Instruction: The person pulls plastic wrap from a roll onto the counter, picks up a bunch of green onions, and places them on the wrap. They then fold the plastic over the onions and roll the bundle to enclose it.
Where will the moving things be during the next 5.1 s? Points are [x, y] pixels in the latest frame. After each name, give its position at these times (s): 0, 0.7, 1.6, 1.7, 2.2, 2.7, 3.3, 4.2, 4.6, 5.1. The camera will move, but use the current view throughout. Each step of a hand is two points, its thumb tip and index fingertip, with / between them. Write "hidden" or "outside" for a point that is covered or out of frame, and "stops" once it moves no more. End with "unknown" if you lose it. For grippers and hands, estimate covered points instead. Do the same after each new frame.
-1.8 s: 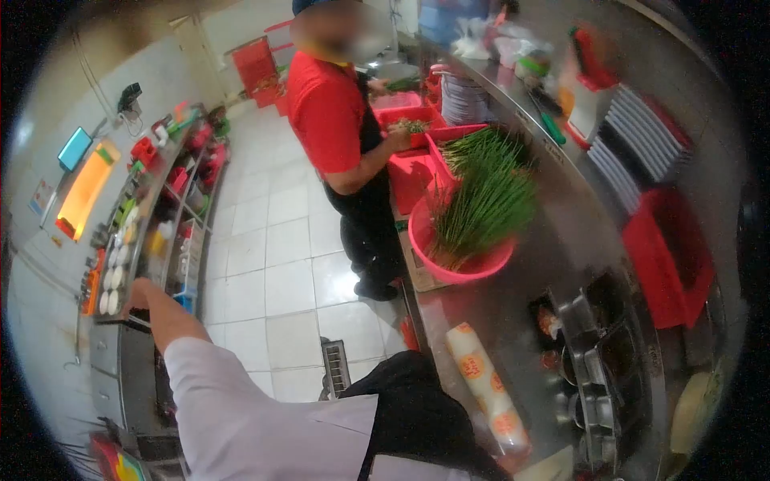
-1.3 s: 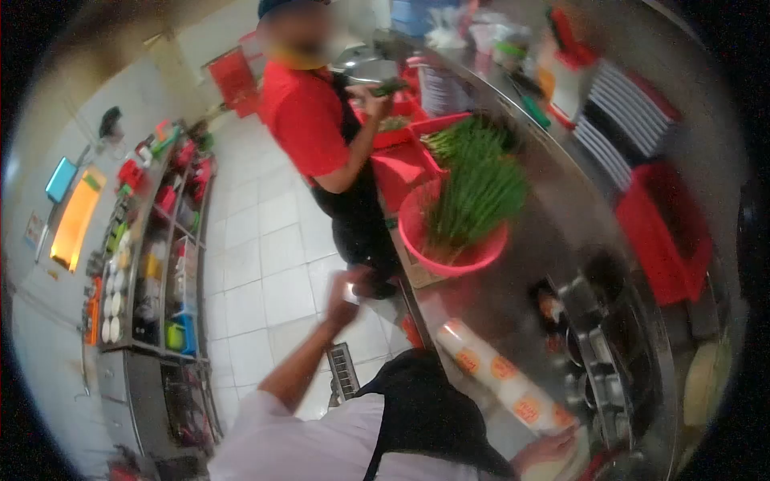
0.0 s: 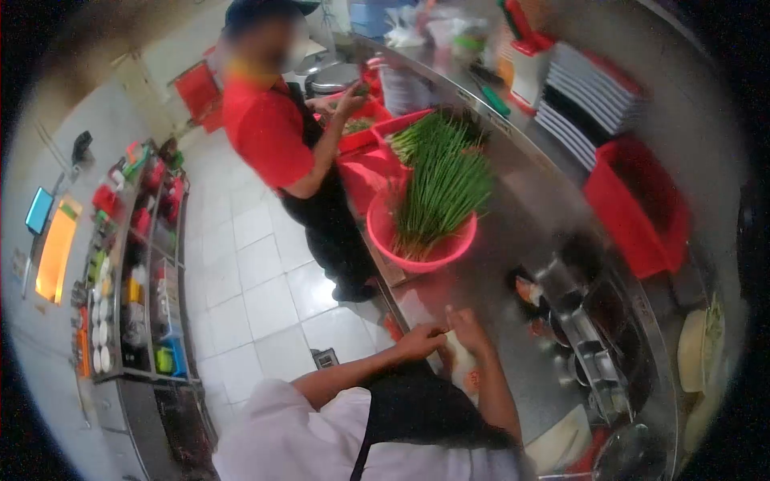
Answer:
white plastic wrap roll with orange logos: [472, 382] [458, 373] [461, 375] [460, 375] [470, 391] [472, 390] [475, 386] [473, 390] [473, 389] [478, 399]
left hand: [444, 337]/[449, 329] [444, 341]/[445, 343] [445, 344]/[446, 346] [445, 343]/[445, 345] [442, 345]/[447, 345] [450, 348]/[452, 333] [456, 341]/[461, 333] [460, 338]/[463, 333] [460, 339]/[470, 329] [457, 348]/[463, 339]
right hand: [449, 304]/[453, 324] [445, 315]/[447, 332] [447, 315]/[450, 334] [448, 315]/[451, 333] [520, 383]/[515, 383] [505, 430]/[516, 437] [531, 424]/[526, 430] [536, 426]/[528, 435] [536, 424]/[528, 433] [496, 381]/[505, 372]

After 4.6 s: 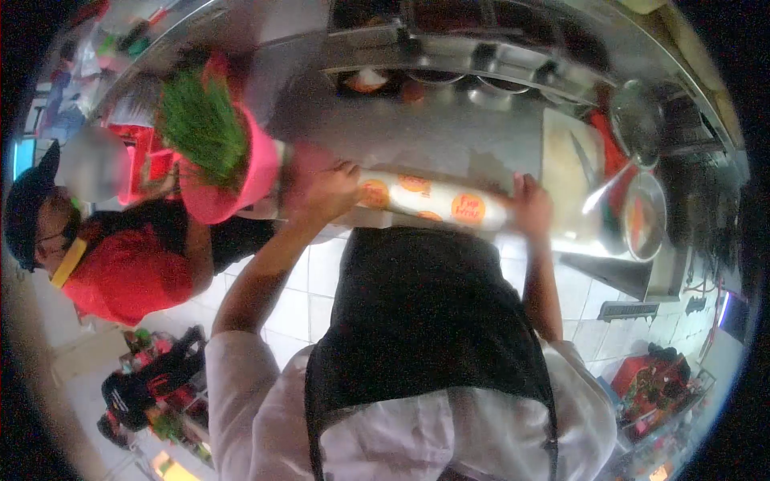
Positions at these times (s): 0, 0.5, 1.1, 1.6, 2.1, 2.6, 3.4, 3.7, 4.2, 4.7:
white plastic wrap roll with orange logos: [430, 201] [442, 203] [466, 205] [468, 206] [463, 202] [426, 214] [396, 213] stops
left hand: [355, 186]/[353, 169] [358, 198]/[352, 186] [359, 198]/[355, 189] [355, 202]/[356, 196] [352, 186]/[351, 183] [354, 177]/[354, 172] [362, 175]/[358, 173] [368, 176]/[362, 175] [365, 175]/[361, 176] [351, 175]/[350, 178]
right hand: [517, 172]/[522, 186] [416, 185]/[417, 167] [365, 195]/[362, 180] [372, 199]/[369, 189] [362, 191]/[359, 183] [376, 179]/[381, 177] [383, 197]/[386, 189] [376, 193]/[385, 190] [388, 187]/[399, 186] [391, 190]/[402, 189]

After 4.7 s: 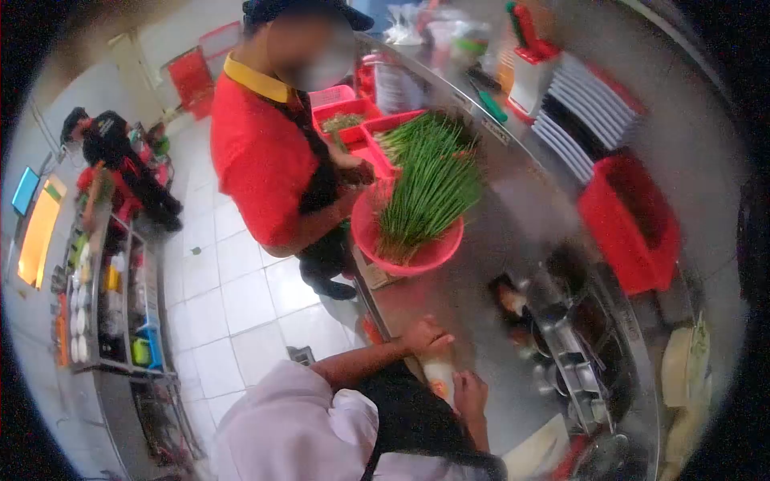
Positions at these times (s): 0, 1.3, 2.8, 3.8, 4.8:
white plastic wrap roll with orange logos: [442, 387] [442, 366] [442, 351] [449, 356] [452, 359]
left hand: [449, 338]/[441, 336] [444, 309]/[439, 313] [449, 302]/[441, 307] [447, 289]/[443, 289] [461, 284]/[444, 290]
right hand: [456, 373]/[459, 379] [461, 375]/[466, 374] [457, 366]/[463, 371] [468, 377]/[473, 384] [486, 378]/[480, 385]

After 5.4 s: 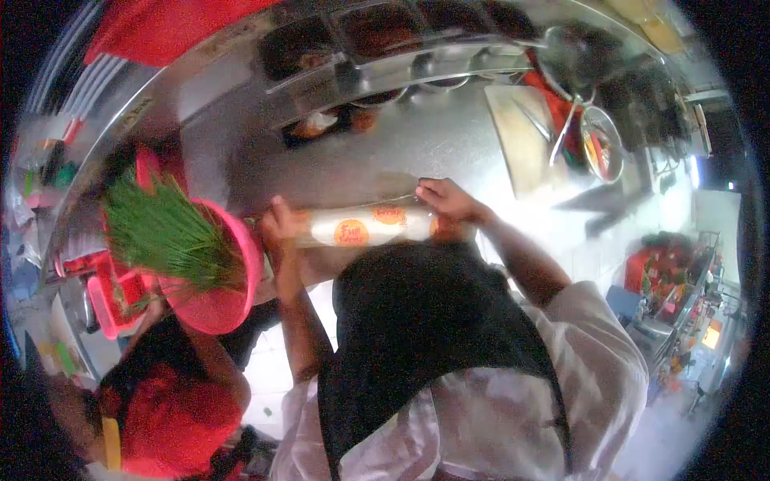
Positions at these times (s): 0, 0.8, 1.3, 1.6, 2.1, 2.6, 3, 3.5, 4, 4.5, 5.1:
white plastic wrap roll with orange logos: [371, 226] [372, 228] [374, 227] [375, 226] [370, 216] [364, 174] [360, 164] [349, 156] [355, 176] [365, 188] [422, 162]
left hand: [277, 192]/[291, 212] [278, 192]/[287, 213] [281, 189]/[285, 205] [282, 185]/[287, 201] [282, 186]/[282, 197] [296, 175]/[273, 180] [275, 162]/[259, 170] [242, 131]/[222, 139] [256, 195]/[246, 193] [238, 151]/[231, 148] [289, 103]/[279, 100]
right hand: [416, 189]/[425, 195] [430, 193]/[432, 199] [432, 207]/[444, 209] [432, 196]/[445, 204] [438, 192]/[453, 189] [458, 121]/[470, 122] [462, 93]/[473, 94] [466, 49]/[481, 51] [484, 111]/[496, 106] [480, 74]/[487, 70] [540, 66]/[541, 66]

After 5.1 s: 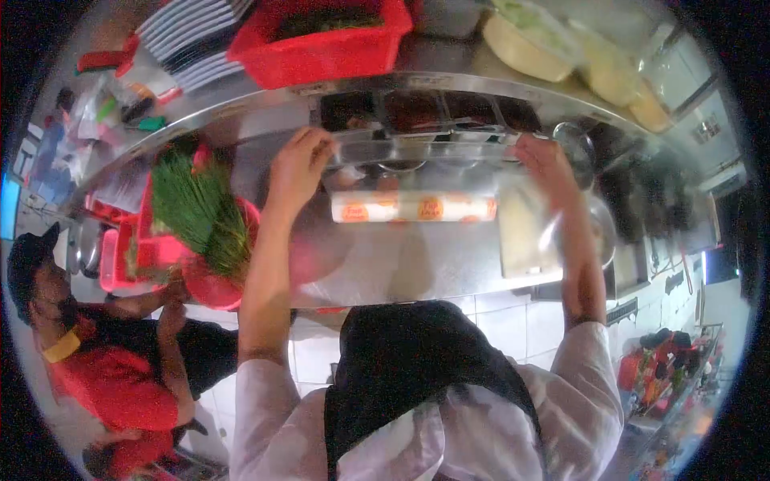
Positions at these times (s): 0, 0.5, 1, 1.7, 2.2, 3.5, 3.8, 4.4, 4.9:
white plastic wrap roll with orange logos: [414, 207] [441, 201] [440, 198] [431, 210] [427, 213] [429, 210] [428, 210] [428, 197] [426, 192]
left hand: [334, 143]/[329, 140] [369, 111]/[361, 110] [371, 237]/[364, 231] [383, 321]/[381, 315] [384, 315]/[381, 308] [447, 291]/[451, 263] stops
right hand: [517, 146]/[521, 147] [538, 129]/[543, 132] [537, 232]/[546, 230] [503, 302]/[502, 298] [492, 302]/[492, 291] [428, 202]/[431, 188] [426, 210]/[423, 194] [428, 208]/[427, 177] [424, 196]/[428, 172]

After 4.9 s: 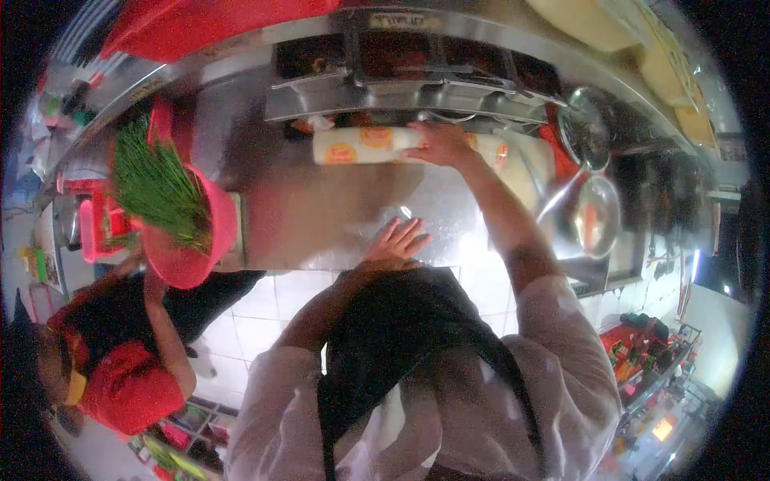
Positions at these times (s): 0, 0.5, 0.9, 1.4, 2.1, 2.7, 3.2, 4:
white plastic wrap roll with orange logos: [409, 146] [411, 144] [411, 143] [409, 134] stops
left hand: [422, 261]/[429, 232] [423, 203]/[427, 172] [420, 209]/[426, 176] [420, 211]/[427, 177] [401, 191]/[408, 156] [407, 183]/[415, 153] [365, 184]/[366, 157] [337, 177]/[329, 152]
right hand: [403, 154]/[413, 123] [404, 154]/[415, 123] [405, 156]/[416, 120] [404, 136]/[415, 110] [396, 143]/[401, 107] [407, 143]/[402, 119] [461, 172]/[464, 152] [475, 169]/[477, 152]

